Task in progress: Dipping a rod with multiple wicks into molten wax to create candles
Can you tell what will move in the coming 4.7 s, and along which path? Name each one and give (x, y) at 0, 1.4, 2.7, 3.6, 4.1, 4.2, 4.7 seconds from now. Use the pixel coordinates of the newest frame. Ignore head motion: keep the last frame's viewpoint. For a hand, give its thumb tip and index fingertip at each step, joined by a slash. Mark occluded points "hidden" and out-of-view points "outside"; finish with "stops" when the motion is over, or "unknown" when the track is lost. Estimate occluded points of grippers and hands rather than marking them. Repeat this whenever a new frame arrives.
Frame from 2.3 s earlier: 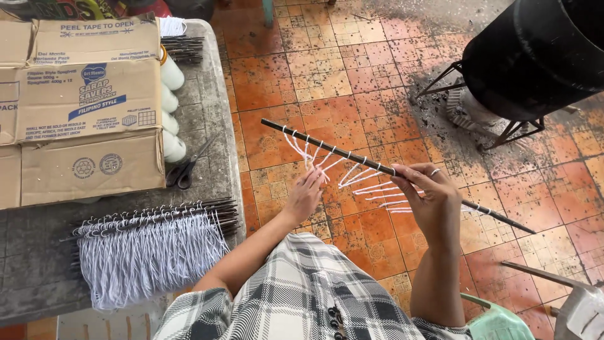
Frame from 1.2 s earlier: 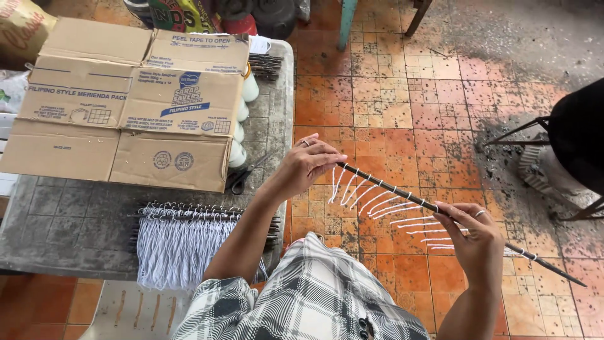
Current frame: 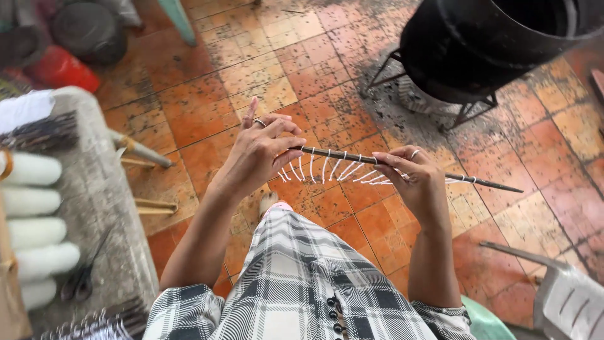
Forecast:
thin rod with hanging white wicks: (379, 161) outside outside outside (519, 1) (513, 7) (506, 14)
left hand: (302, 154)/(301, 145) outside outside outside outside (506, 2)/outside (500, 9)/(502, 7)
right hand: (376, 165)/(375, 158) outside outside outside stops

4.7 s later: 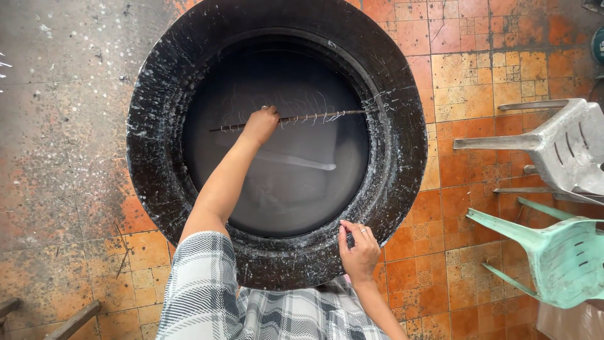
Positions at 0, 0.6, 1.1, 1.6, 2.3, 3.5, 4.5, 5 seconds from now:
thin rod with hanging white wicks: (288, 120) (291, 140) (289, 144) (288, 134) (312, 157) (322, 241) (284, 171) (280, 172)
left hand: (277, 124)/(274, 120) (280, 141)/(278, 141) (270, 147)/(276, 146) (275, 136)/(273, 136) (292, 166)/(288, 162) (307, 242)/(305, 238) (212, 271)/(210, 260) (209, 261)/(210, 252)
right hand: (343, 227)/(341, 222) (342, 225)/(341, 221) (341, 225)/(340, 220) (341, 227)/(339, 225) (386, 208)/(399, 197) (345, 250)/(344, 238) (295, 175)/(297, 170) (291, 176)/(293, 172)

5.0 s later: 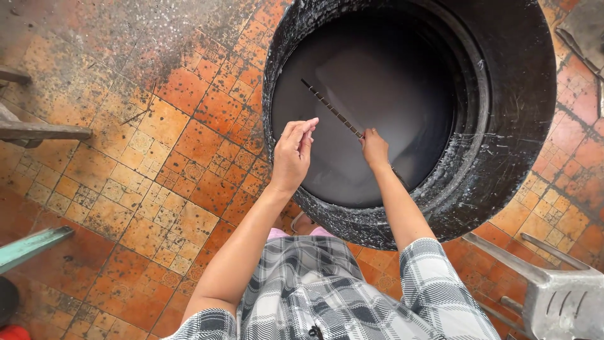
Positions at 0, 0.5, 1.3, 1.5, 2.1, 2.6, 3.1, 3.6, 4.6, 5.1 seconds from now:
thin rod with hanging white wicks: (355, 130) (367, 130) (479, 162) (510, 174) (522, 198) (537, 224) (504, 206) (492, 191) (522, 199) (518, 196)
left hand: (309, 130)/(317, 122) (315, 125)/(323, 118) (378, 116)/(378, 92) (453, 180)/(478, 157) (466, 195)/(481, 163) (374, 173)/(381, 170) (344, 148)/(352, 149) (333, 137)/(343, 140) (342, 153)/(355, 150) (332, 157)/(346, 154)
right hand: (360, 140)/(365, 138) (376, 144)/(382, 141) (521, 188)/(528, 187) (546, 196)/(554, 195) (555, 218)/(564, 217) (552, 219)/(558, 217) (545, 220)/(551, 209) (548, 206)/(553, 196) (453, 211)/(479, 196) (452, 211)/(452, 226)

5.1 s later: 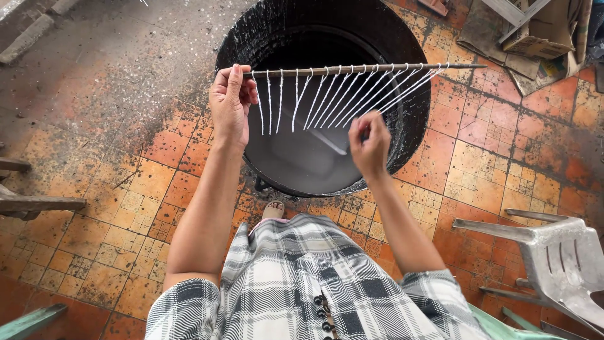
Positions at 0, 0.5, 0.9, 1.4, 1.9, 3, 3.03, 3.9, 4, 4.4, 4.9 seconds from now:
thin rod with hanging white wicks: (353, 69) (357, 71) (359, 77) (350, 80) (355, 75) (374, 70) (374, 70) (362, 68) (360, 66) (364, 70) (363, 84)
left hand: (234, 67)/(246, 69) (235, 71)/(246, 72) (236, 76)/(248, 80) (234, 78)/(245, 80) (237, 79)/(248, 81) (230, 79)/(243, 81) (230, 78)/(242, 80) (225, 81)/(238, 79) (224, 80)/(236, 78) (229, 83)/(241, 82) (237, 89)/(248, 90)
right hand: (353, 121)/(355, 132) (347, 159)/(348, 162) (423, 101)/(446, 77) (425, 107)/(450, 93) (326, 140)/(324, 120) (302, 154)/(293, 132) (301, 155)/(293, 134) (338, 181)/(339, 186) (355, 176)/(356, 179) (367, 192)/(369, 184) (429, 124)/(433, 126)

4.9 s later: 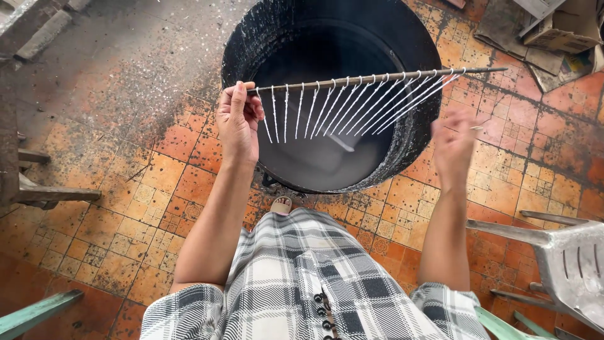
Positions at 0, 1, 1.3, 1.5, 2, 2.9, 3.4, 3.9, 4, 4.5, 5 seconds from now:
thin rod with hanging white wicks: (366, 79) (367, 99) (366, 100) (366, 101) (371, 102) (383, 61) outside outside outside outside outside
left hand: (238, 85)/(250, 86) (247, 98)/(255, 101) (257, 102)/(255, 101) (259, 102)/(256, 102) (244, 99)/(256, 103) (222, 81)/(235, 81) outside outside outside outside unknown
right hand: (436, 121)/(440, 123) (462, 91)/(500, 86) (465, 93)/(500, 88) (466, 93)/(501, 88) (478, 94)/(498, 92) (541, 45)/(550, 34) unknown

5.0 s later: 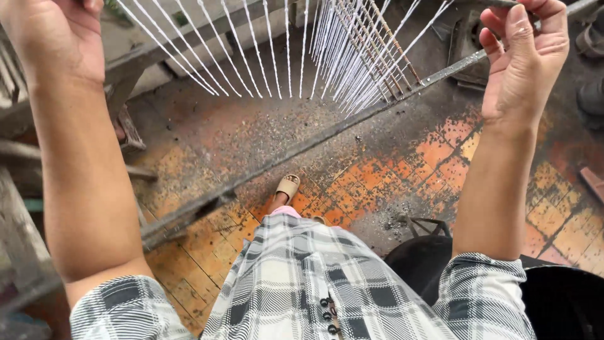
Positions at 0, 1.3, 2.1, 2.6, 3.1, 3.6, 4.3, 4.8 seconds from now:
thin rod with hanging white wicks: (302, 38) (331, 47) (342, 40) stops
right hand: (511, 10)/(523, 11) (373, 109)/(376, 108) (379, 98)/(380, 98) (380, 99)/(381, 99) (381, 97)/(382, 96) (380, 99)/(382, 98) (380, 100)/(383, 98) (362, 192)/(369, 192)

